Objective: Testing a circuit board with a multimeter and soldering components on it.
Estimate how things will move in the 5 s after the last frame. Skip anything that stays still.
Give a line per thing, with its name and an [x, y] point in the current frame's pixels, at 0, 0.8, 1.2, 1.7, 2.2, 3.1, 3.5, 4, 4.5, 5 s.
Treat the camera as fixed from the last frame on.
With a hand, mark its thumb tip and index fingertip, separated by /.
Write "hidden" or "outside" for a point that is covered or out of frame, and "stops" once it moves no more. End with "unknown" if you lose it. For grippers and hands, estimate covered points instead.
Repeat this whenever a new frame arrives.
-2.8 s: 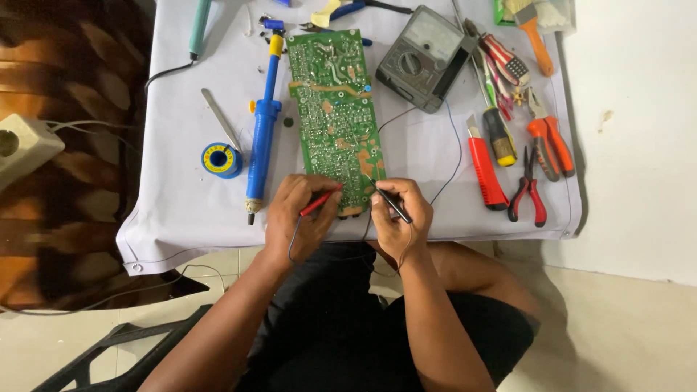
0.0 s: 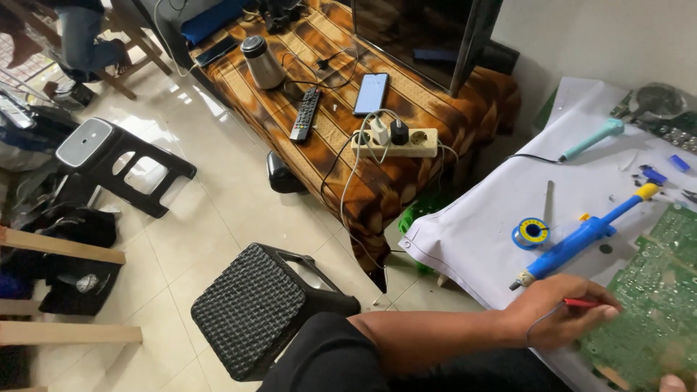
red multimeter probe: [584, 304] [598, 325] [598, 327] stops
left hand: [614, 312]/[618, 311] [637, 341]/[624, 333] [634, 342]/[635, 336] [632, 342]/[633, 338] [628, 341]/[630, 338] [628, 342]/[631, 339] stops
right hand: [649, 358]/[674, 356] [679, 383]/[679, 375] [660, 378]/[662, 376] [662, 378]/[660, 375] [663, 378]/[662, 375] [664, 379]/[659, 375] [661, 377]/[661, 375] [664, 382]/[660, 377] [663, 378]/[662, 376] [680, 380]/[679, 371]

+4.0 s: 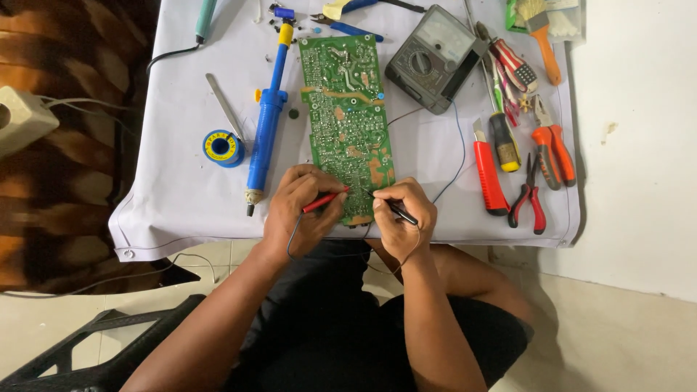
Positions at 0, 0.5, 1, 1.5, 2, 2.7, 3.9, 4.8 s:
red multimeter probe: [321, 201] [322, 202] [325, 200] [330, 204] [359, 192] [355, 194] hidden [318, 293]
black multimeter probe: [400, 211] [399, 210] [399, 201] [383, 210] [403, 207] [406, 212] hidden hidden
teal soldering iron: [208, 7] [208, 7] [208, 7] [208, 7] outside outside [443, 289] [432, 260]
left hand: [343, 195]/[341, 190] [345, 196]/[343, 190] [343, 197]/[340, 191] [352, 208]/[344, 194] [211, 20]/outside [137, 24]/[127, 2] [404, 370]/[403, 340] [352, 219]/[330, 150]
right hand: [380, 197]/[376, 197] [378, 196]/[376, 195] [384, 190]/[380, 183] [362, 197]/[359, 192] [384, 198]/[381, 184] [387, 203]/[382, 189] [419, 334]/[420, 300] [442, 272]/[447, 260]

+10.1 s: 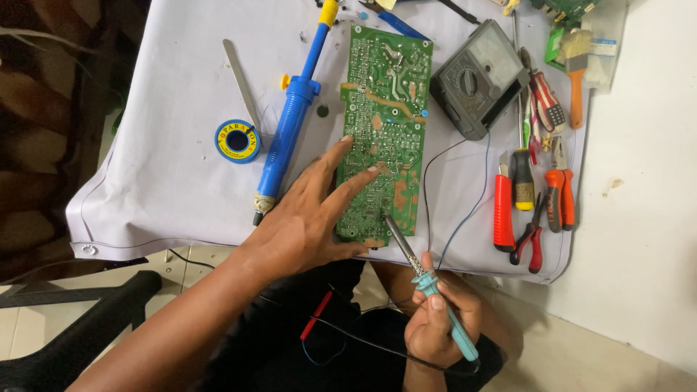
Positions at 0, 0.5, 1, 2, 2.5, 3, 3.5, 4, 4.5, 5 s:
teal soldering iron: [426, 282] [426, 282] [444, 299] [351, 360] [414, 317] [421, 316] [450, 321] [458, 326] [470, 319] [474, 314]
left hand: [376, 246]/[377, 168] [375, 247]/[376, 169] [374, 249]/[375, 169] outside [237, 249]/[225, 247] [266, 261]/[253, 254] [303, 239]/[294, 240] [336, 227]/[329, 222] [347, 226]/[345, 220] [355, 212]/[348, 196]
right hand: [440, 297]/[437, 288] [439, 298]/[437, 289] [462, 318]/[460, 301] [369, 355]/[355, 345] [436, 316]/[428, 339] [441, 317]/[434, 336] [465, 343]/[457, 335] [451, 355]/[478, 348] [477, 347]/[480, 334] [492, 336]/[473, 340]

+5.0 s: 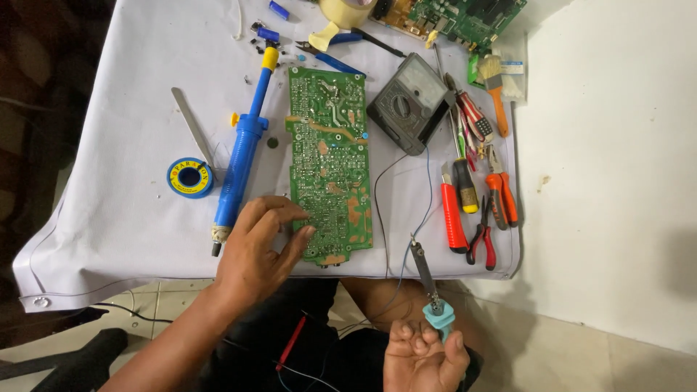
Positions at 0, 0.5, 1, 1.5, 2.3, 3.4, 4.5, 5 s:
teal soldering iron: [439, 315] [439, 307] [445, 327] [438, 330] [417, 304] [390, 287] stops
left hand: [309, 229]/[301, 214] [286, 217]/[298, 191] [285, 217]/[296, 191] [286, 217]/[296, 190] [296, 216]/[300, 189] [301, 220]/[302, 189] stops
right hand: [458, 333]/[441, 339] [458, 320]/[443, 330] [440, 355]/[465, 344] [432, 358]/[459, 351] [428, 323]/[435, 308] [399, 299]/[400, 294] stops

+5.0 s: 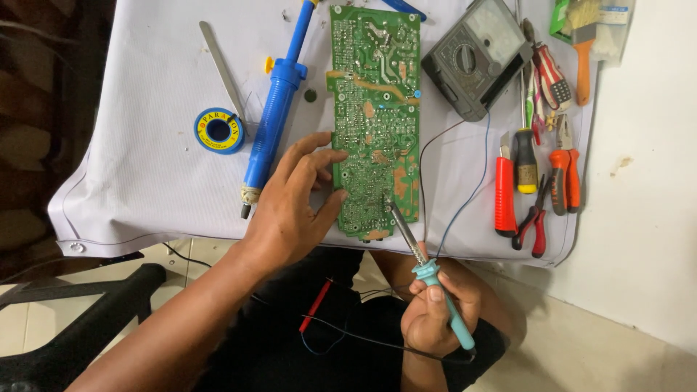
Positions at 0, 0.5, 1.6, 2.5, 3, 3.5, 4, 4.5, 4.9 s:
teal soldering iron: [427, 271] [426, 270] [427, 272] [429, 275] [426, 274] [425, 274] [425, 273] [425, 275] [436, 285]
right hand: [439, 287]/[440, 280] [437, 285]/[438, 278] [439, 288]/[438, 281] [442, 291]/[441, 284] [440, 290]/[438, 285] [439, 291]/[437, 287] [437, 290]/[437, 286] [438, 290]/[437, 285] [449, 299]/[447, 294]

